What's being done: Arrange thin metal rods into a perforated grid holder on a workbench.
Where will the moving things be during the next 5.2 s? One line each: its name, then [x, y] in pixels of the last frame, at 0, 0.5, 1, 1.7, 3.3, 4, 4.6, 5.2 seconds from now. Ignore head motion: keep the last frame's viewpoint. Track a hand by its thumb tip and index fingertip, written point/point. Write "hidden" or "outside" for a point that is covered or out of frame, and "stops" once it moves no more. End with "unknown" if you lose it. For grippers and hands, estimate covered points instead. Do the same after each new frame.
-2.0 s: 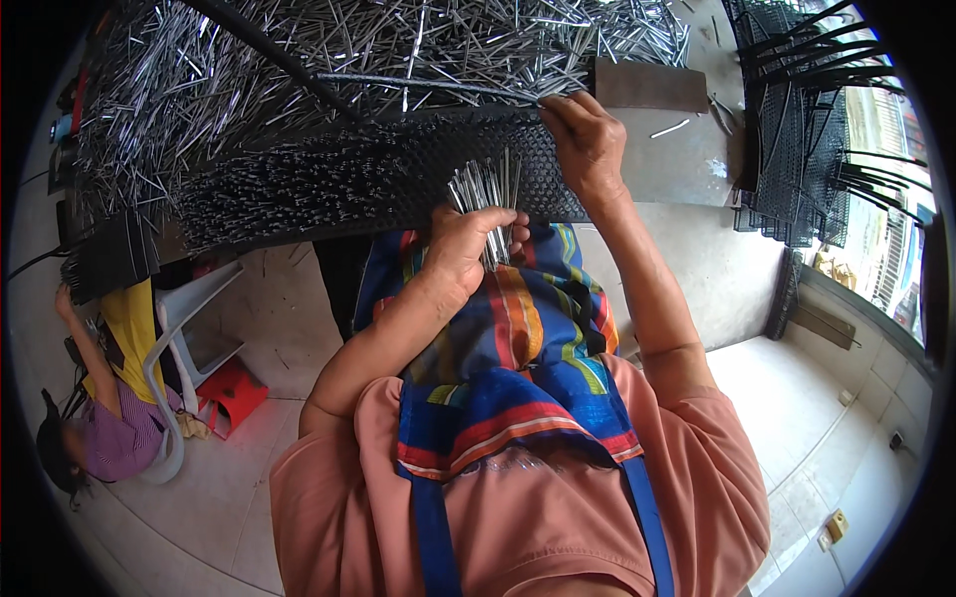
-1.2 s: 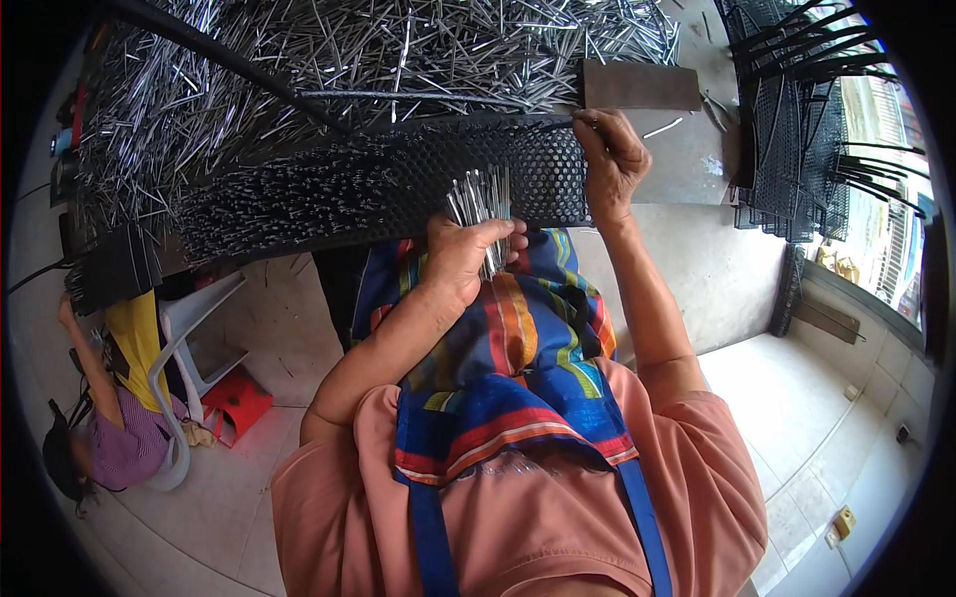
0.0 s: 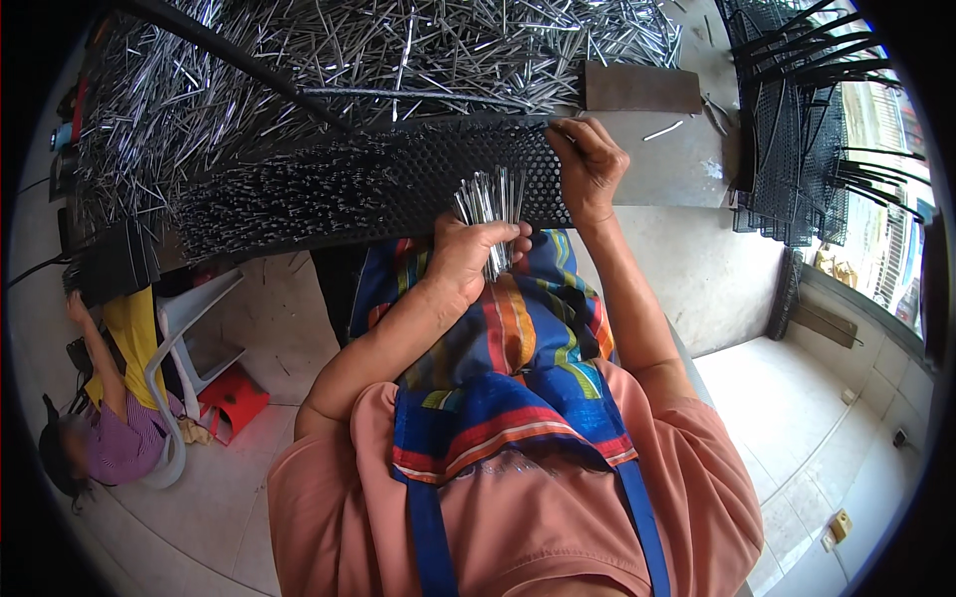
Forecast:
bundle of thin metal rods: [491, 212] [491, 213] [496, 219] [496, 214] [499, 214] [495, 255] [476, 245] [450, 254]
thin metal rod: hidden hidden [529, 206] [580, 121] hidden hidden hidden hidden
thin metal rod: hidden hidden hidden hidden hidden hidden [510, 237] [481, 242]
left hand: [515, 228]/[516, 213] [514, 228]/[515, 213] [524, 235]/[527, 217] [520, 229]/[521, 218] [525, 229]/[527, 212] [512, 267]/[515, 255] [501, 265]/[504, 238] [473, 272]/[479, 251]
right hand: [557, 135]/[559, 127] [566, 129]/[571, 120] [525, 192]/[535, 203] [594, 129]/[596, 120] [590, 167]/[589, 166] [594, 134]/[599, 125] [513, 216]/[513, 209] [479, 210]/[482, 210]

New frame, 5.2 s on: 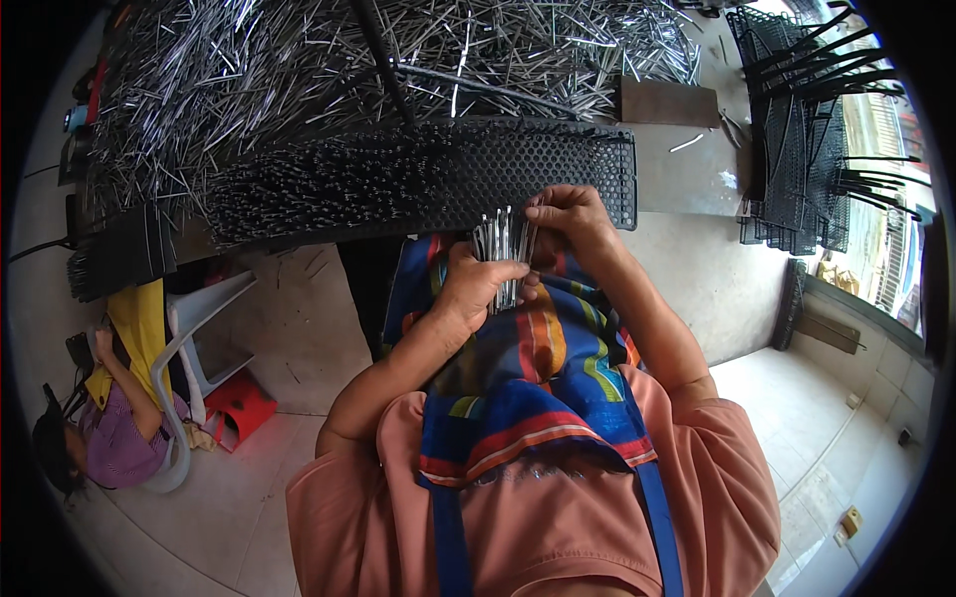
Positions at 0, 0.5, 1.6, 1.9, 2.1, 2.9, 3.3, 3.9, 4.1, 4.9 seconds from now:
bundle of thin metal rods: [503, 249] [488, 234] [496, 228] [488, 226] [493, 227] [491, 226] [490, 237] [498, 248] [496, 239] [482, 231]
thin metal rod: [532, 239] [523, 133] hidden hidden hidden hidden hidden hidden hidden hidden
thin metal rod: hidden hidden [515, 208] [535, 173] [536, 129] hidden hidden hidden hidden hidden
left hand: [526, 266]/[531, 247] [518, 247]/[513, 229] [525, 241]/[521, 216] [521, 237]/[516, 220] [521, 237]/[519, 220] [521, 236]/[516, 215] [520, 246]/[520, 227] [519, 263]/[521, 249] [521, 251]/[521, 235] [514, 239]/[514, 221]
right hand: [531, 208]/[533, 208] [539, 131]/[540, 123] [518, 185]/[520, 183] [544, 155]/[545, 155] [553, 123]/[558, 118] [528, 151]/[530, 143] [559, 149]/[560, 148] [554, 135]/[557, 127] [549, 135]/[552, 125] [520, 186]/[524, 189]

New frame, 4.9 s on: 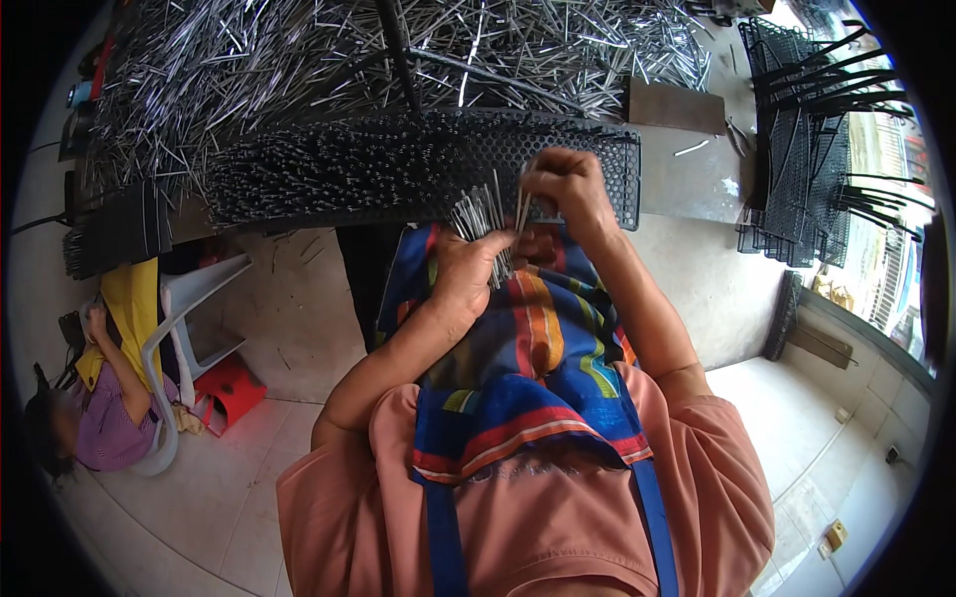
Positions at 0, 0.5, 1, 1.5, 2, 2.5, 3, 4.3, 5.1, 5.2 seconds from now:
bundle of thin metal rods: [484, 222] [482, 234] [485, 226] [485, 221] [491, 253] [492, 236] [486, 227] [478, 229] stops
thin metal rod: [524, 203] [518, 129] hidden hidden hidden hidden hidden hidden hidden hidden
left hand: [515, 233]/[517, 214] [508, 248]/[510, 228] [513, 235]/[515, 221] [512, 233]/[512, 216] [513, 264]/[517, 246] [513, 251]/[520, 239] [513, 239]/[516, 222] [502, 239]/[502, 220] stops
right hand: [525, 179]/[528, 183] [524, 130]/[525, 121] [506, 128]/[502, 118] [502, 133]/[495, 116] [555, 136]/[558, 134] [528, 132]/[531, 121] [531, 166]/[534, 157] [501, 143]/[501, 133] [535, 134]/[541, 127] [532, 133]/[538, 127]

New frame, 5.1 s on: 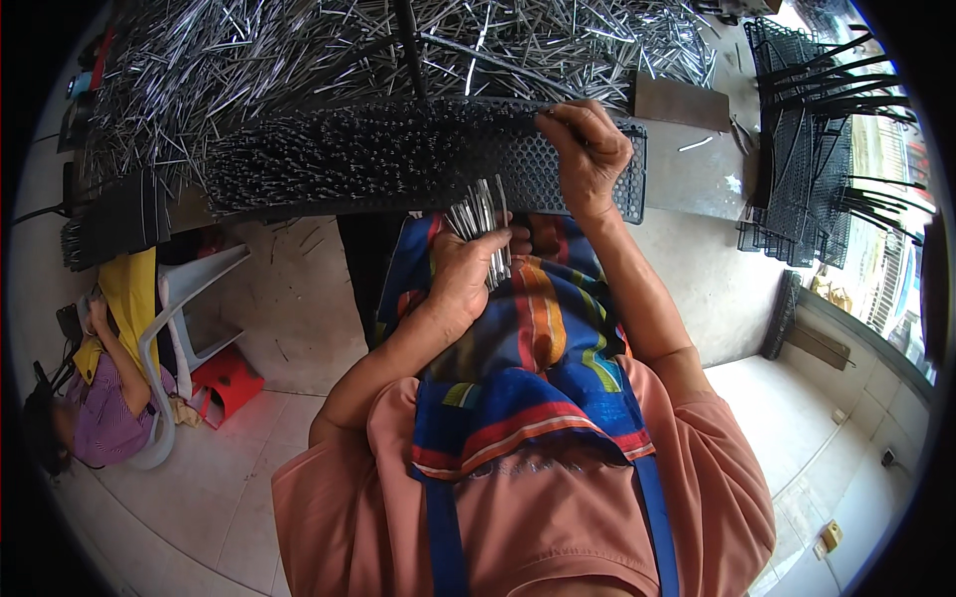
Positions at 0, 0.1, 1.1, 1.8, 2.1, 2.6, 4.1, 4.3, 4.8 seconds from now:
thin metal rod: hidden hidden hidden hidden hidden hidden [524, 199] [520, 207] [505, 140]
right hand: [544, 124]/[550, 118] [541, 123]/[547, 117] [518, 127]/[522, 117] [526, 133]/[531, 125] [503, 137]/[503, 127] [511, 191]/[522, 192] [511, 197]/[517, 202] [512, 192]/[519, 196] [502, 142]/[510, 137]

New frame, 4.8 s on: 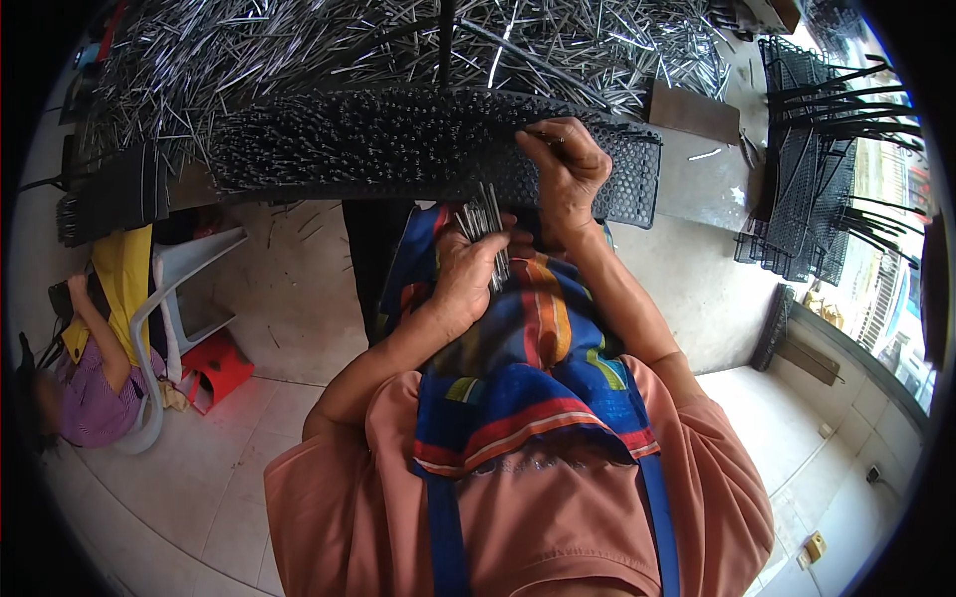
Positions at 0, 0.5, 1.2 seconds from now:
bundle of thin metal rods: [482, 224] [497, 239] [487, 234]
left hand: [506, 233]/[514, 216] [516, 253]/[521, 239] [508, 244]/[515, 225]
right hand: [522, 138]/[531, 133] [511, 138]/[519, 129] [506, 128]/[513, 117]

